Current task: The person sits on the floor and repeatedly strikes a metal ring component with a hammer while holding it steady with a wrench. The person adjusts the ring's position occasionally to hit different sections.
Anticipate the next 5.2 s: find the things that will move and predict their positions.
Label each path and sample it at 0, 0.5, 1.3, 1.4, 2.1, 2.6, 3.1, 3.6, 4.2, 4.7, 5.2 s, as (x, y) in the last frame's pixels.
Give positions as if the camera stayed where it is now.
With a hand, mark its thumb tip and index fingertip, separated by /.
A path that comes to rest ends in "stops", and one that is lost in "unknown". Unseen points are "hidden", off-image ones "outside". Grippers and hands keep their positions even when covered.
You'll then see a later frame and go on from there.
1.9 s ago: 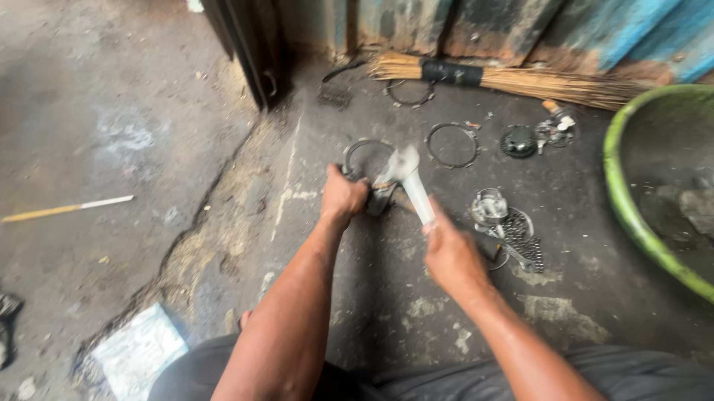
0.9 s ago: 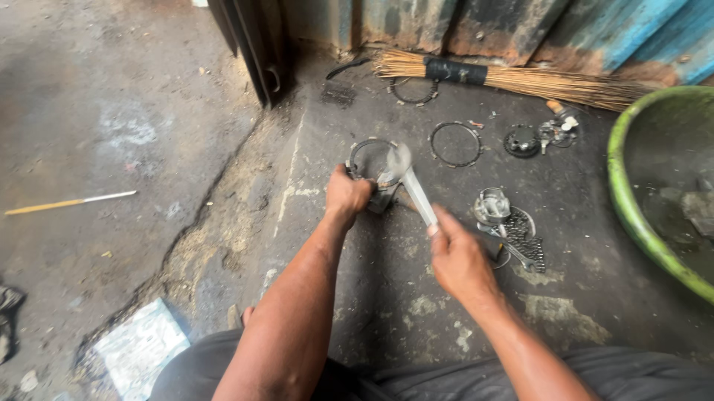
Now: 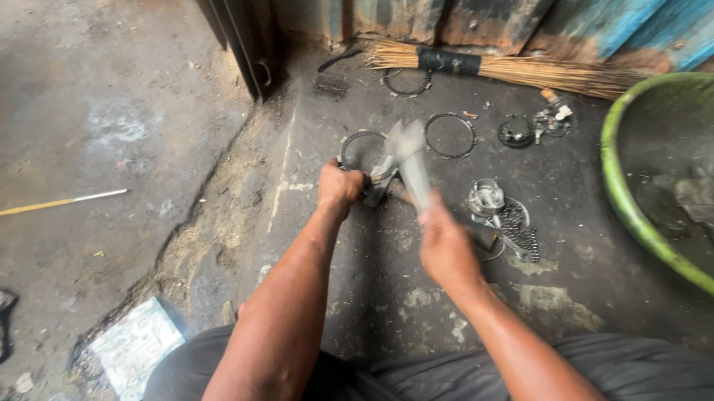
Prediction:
large silver open-end wrench: (417, 182) (414, 181) (435, 173) (408, 203) (404, 203) (416, 175) (413, 199) (420, 185) (424, 187) (408, 197) (408, 198)
left hand: (362, 179)/(347, 167) (361, 174)/(346, 162) (362, 178)/(346, 167) (363, 175)/(348, 162) (363, 176)/(352, 166) (361, 177)/(348, 165) (362, 175)/(350, 165) (345, 159)/(357, 170) (359, 172)/(351, 169) stops
right hand: (426, 218)/(434, 193) (425, 219)/(427, 191) (428, 218)/(435, 191) (419, 228)/(423, 202) (414, 225)/(418, 193) (419, 218)/(423, 185) (421, 226)/(424, 194) (430, 217)/(433, 198) (432, 225)/(431, 207) (420, 223)/(419, 208) (418, 217)/(419, 201)

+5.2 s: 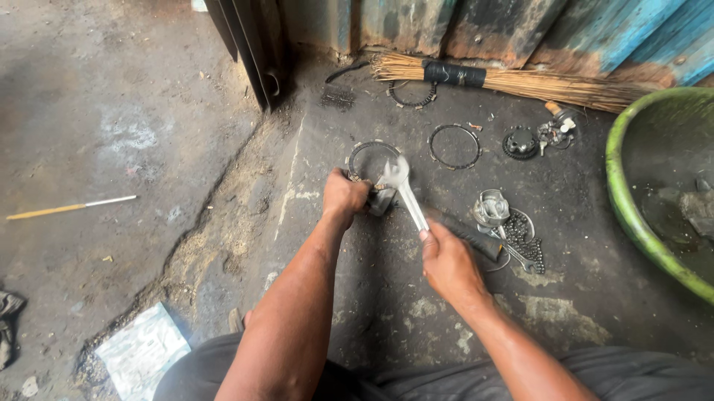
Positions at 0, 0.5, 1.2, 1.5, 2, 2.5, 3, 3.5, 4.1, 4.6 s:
large silver open-end wrench: (413, 207) (424, 190) (408, 214) (408, 212) (424, 189) (412, 207) (417, 194) (413, 199) (412, 201) (418, 194)
right hand: (423, 227)/(424, 211) (425, 228)/(429, 204) (419, 237)/(420, 212) (422, 240)/(426, 216) (426, 232)/(427, 203) (419, 236)/(424, 207) (422, 228)/(429, 199) (421, 233)/(426, 204) (421, 232)/(427, 200) (426, 231)/(436, 199)

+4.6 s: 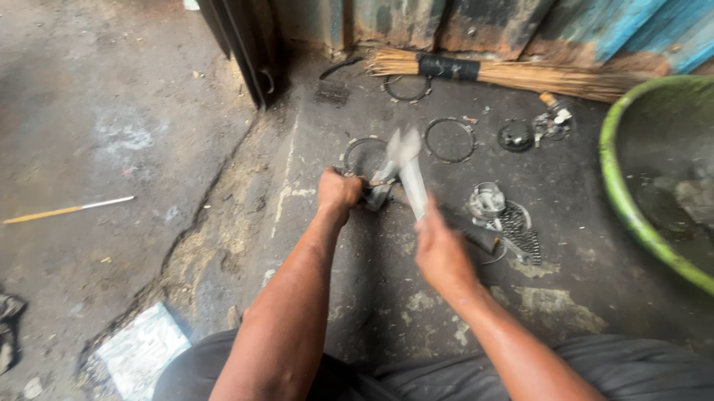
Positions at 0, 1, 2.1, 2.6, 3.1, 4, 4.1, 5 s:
large silver open-end wrench: (415, 188) (406, 207) (456, 256) (425, 276) (424, 268) (427, 209) (431, 198) (426, 188)
left hand: (362, 183)/(346, 179) (363, 181)/(349, 177) (363, 188)/(351, 178) (349, 164)/(347, 174) (350, 174)/(349, 174) (357, 178)/(352, 179) stops
right hand: (423, 225)/(433, 193) (417, 228)/(421, 196) (462, 293)/(469, 251) (424, 307)/(435, 278) (424, 289)/(429, 284) (432, 234)/(428, 206) (438, 227)/(438, 202) (426, 223)/(432, 199)

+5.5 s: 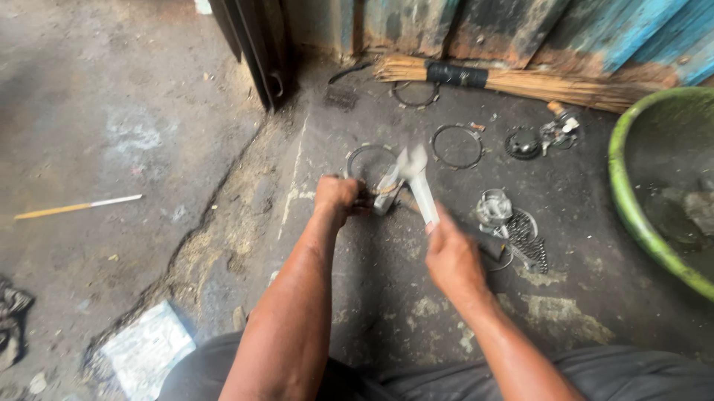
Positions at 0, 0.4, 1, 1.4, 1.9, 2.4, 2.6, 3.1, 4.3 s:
large silver open-end wrench: (424, 198) (433, 193) (432, 189) (413, 205) (427, 189) (412, 209) (418, 200) (424, 194) (431, 191)
right hand: (432, 227)/(438, 200) (433, 223)/(442, 194) (434, 226)/(441, 199) (418, 229)/(424, 195) (429, 225)/(440, 192) (423, 227)/(429, 193) (427, 230)/(431, 199) (427, 221)/(437, 187) (434, 225)/(446, 196)

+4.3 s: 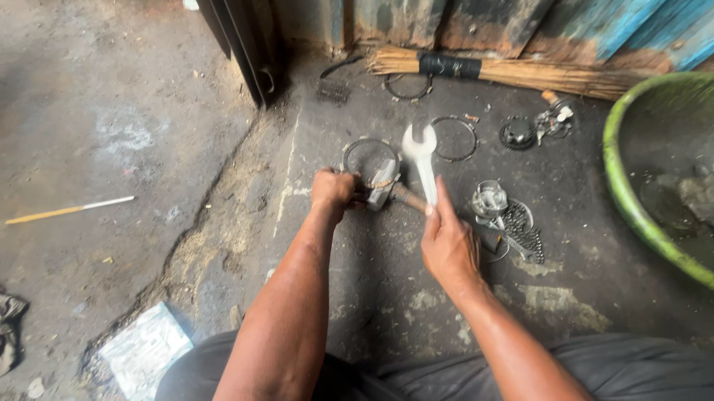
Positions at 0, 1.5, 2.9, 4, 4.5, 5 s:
large silver open-end wrench: (427, 184) (409, 213) (434, 178) (408, 201) (417, 196) (421, 184)
left hand: (357, 173)/(351, 177) (371, 183)/(356, 171) (365, 183)/(351, 178) stops
right hand: (431, 219)/(442, 189) (415, 238)/(418, 209) (426, 214)/(442, 181) (418, 229)/(427, 192) (418, 219)/(429, 184) (415, 216)/(426, 177)

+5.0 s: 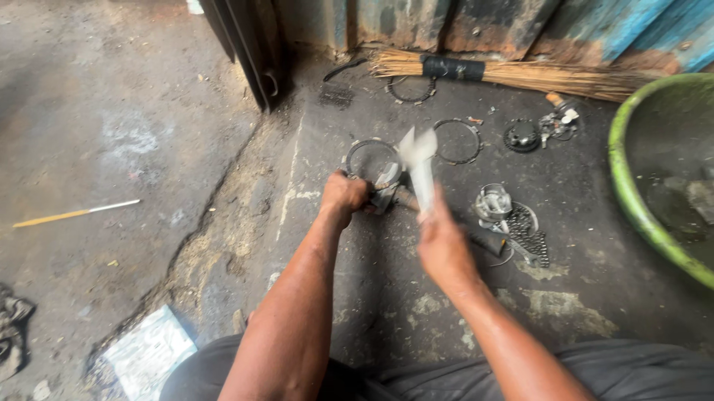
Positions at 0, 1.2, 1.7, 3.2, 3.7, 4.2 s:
large silver open-end wrench: (424, 187) (424, 193) (441, 194) (449, 174) (431, 191) (437, 174)
dark metal ring with tabs: (373, 164) (373, 164) (367, 171) (367, 196) (372, 197) (373, 200)
left hand: (367, 191)/(356, 183) (367, 188)/(355, 181) (376, 193)/(366, 203) (361, 197)/(342, 198) (351, 173)/(343, 181) (353, 179)/(349, 184)
right hand: (418, 219)/(430, 180) (429, 219)/(439, 184) (425, 216)/(437, 199) (457, 205)/(454, 169) (444, 216)/(441, 203) (448, 205)/(451, 183)

